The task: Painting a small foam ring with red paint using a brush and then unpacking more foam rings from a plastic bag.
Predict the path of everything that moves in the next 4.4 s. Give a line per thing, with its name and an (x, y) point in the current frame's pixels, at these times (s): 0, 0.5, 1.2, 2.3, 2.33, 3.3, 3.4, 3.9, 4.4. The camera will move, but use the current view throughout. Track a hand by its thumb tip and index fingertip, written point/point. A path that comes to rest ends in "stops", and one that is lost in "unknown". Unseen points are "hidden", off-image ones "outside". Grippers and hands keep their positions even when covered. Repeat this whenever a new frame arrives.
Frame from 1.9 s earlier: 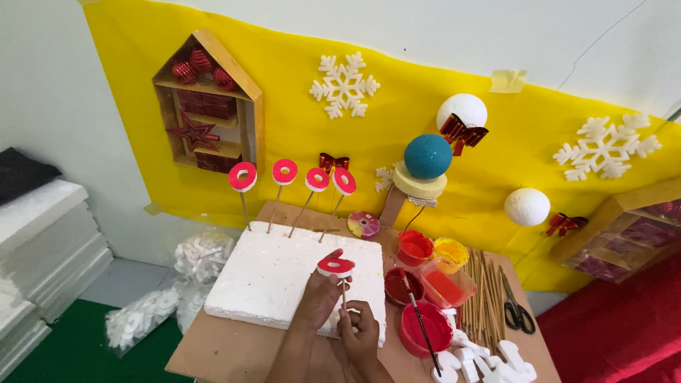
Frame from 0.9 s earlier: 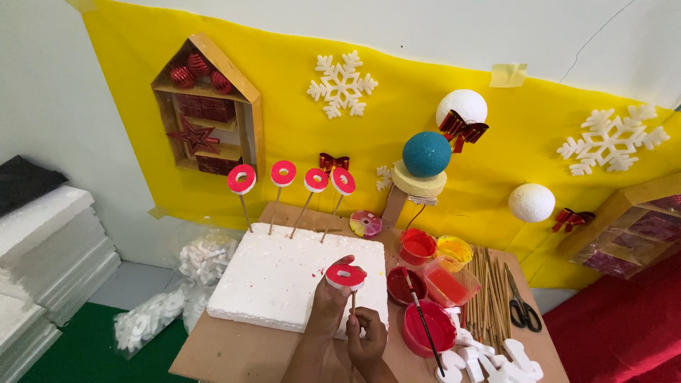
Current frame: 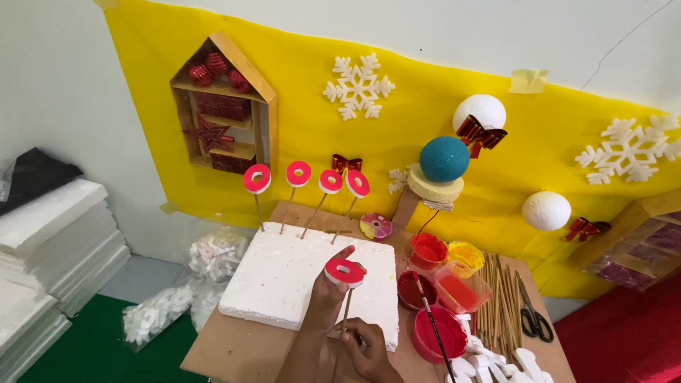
red foam ring on a wooden stick: (345, 273) (324, 277) (420, 269) (388, 195) (387, 195) (379, 178) (386, 181) stops
left hand: (347, 283)/(353, 252) (338, 286)/(345, 261) (299, 246)/(304, 231) (297, 251)/(304, 238) (298, 251)/(305, 238) (308, 253)/(300, 244) stops
right hand: (345, 333)/(335, 331) (342, 328)/(333, 327) (379, 286)/(379, 284) (369, 226)/(373, 234) (369, 225)/(372, 234) (358, 229)/(366, 235) (364, 232)/(367, 237) (357, 241)/(359, 244) (356, 241)/(356, 245)

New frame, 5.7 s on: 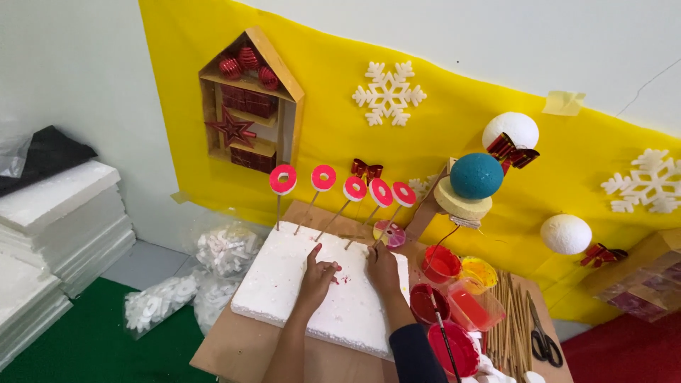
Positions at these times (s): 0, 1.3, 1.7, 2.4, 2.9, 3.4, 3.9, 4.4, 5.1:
clear plastic bag of foam rings: hidden outside outside outside outside (233, 328) (276, 335) (255, 346) (253, 344)
white foam ring: hidden hidden hidden hidden hidden hidden hidden (287, 346) (332, 335)
left hand: (335, 262)/(322, 245) (255, 294)/(260, 277) outside unknown
right hand: (369, 247)/(370, 251) (372, 280)/(371, 270) (380, 284)/(381, 276) (378, 292)/(377, 285) (372, 302)/(367, 298) (369, 331)/(359, 325) (337, 359)/(311, 344) (290, 351)/(290, 326) (346, 325)/(334, 317)

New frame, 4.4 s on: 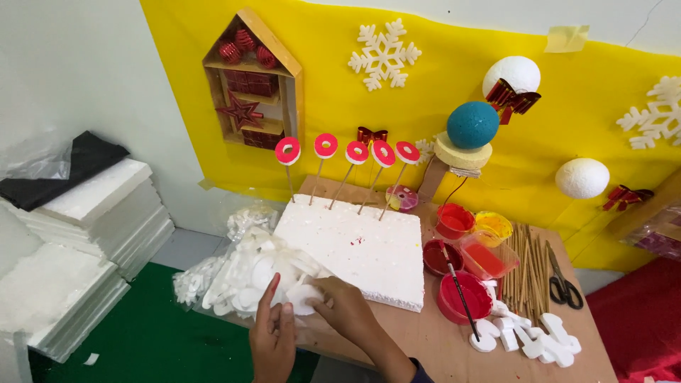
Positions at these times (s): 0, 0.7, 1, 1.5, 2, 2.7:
clear plastic bag of foam rings: (261, 279) (263, 282) (269, 281) (273, 287) (265, 287) (260, 287)
white foam ring: (305, 298) (346, 287) (386, 288) (364, 293) (336, 295) (341, 285)
left hand: (287, 304)/(276, 275) (321, 318)/(306, 281) (332, 313)/(311, 277) (349, 318)/(328, 279) (336, 311)/(316, 277) (325, 311)/(305, 278)
right hand: (308, 301)/(307, 281) (358, 277)/(347, 272) (394, 275)/(384, 282) (373, 291)/(364, 279) (336, 309)/(341, 283) (346, 290)/(345, 286)

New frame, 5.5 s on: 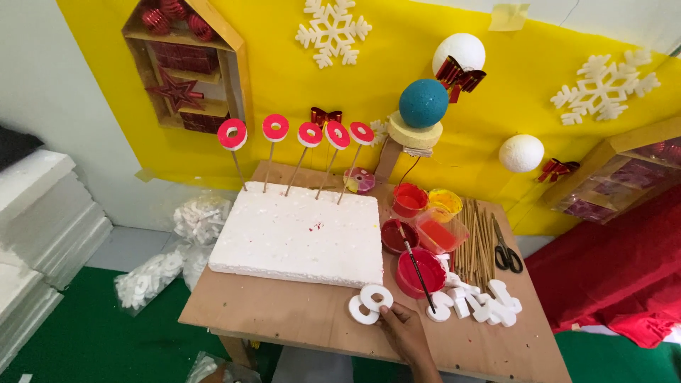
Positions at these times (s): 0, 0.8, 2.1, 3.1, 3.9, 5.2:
white foam ring: (376, 297) (372, 281) (392, 314) stops
white foam ring: (363, 310) (350, 292) (331, 293) (333, 293) (333, 293) (346, 243)
paintbrush: (417, 269) (417, 269) (415, 271) (462, 288) (456, 283) (432, 250)
right hand: (382, 306)/(374, 298) (372, 295)/(363, 286) (429, 277)/(407, 260) (453, 280)/(449, 276) (446, 274)/(441, 272) (438, 251)/(435, 251)

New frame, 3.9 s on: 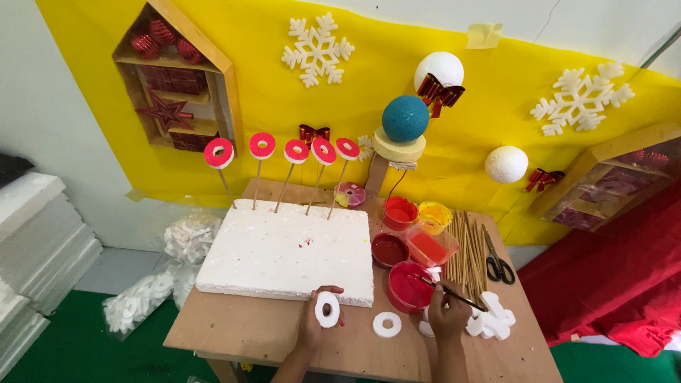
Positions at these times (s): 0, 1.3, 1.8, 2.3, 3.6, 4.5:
white foam ring: (327, 309) (338, 257) (330, 254) (329, 255) (340, 251) (339, 251)
paintbrush: (449, 294) (423, 261) (392, 270) (395, 272) (405, 275) (395, 274)
left hand: (314, 290)/(344, 292) (324, 239)/(353, 244) (315, 240)/(341, 236) (327, 243)/(333, 242) (336, 252)/(339, 232) (330, 245)/(336, 230)
right hand: (440, 286)/(435, 284) (430, 263)/(427, 262) (397, 274)/(394, 271) (402, 276)/(398, 270) (410, 273)/(407, 275) (397, 272)/(396, 277)

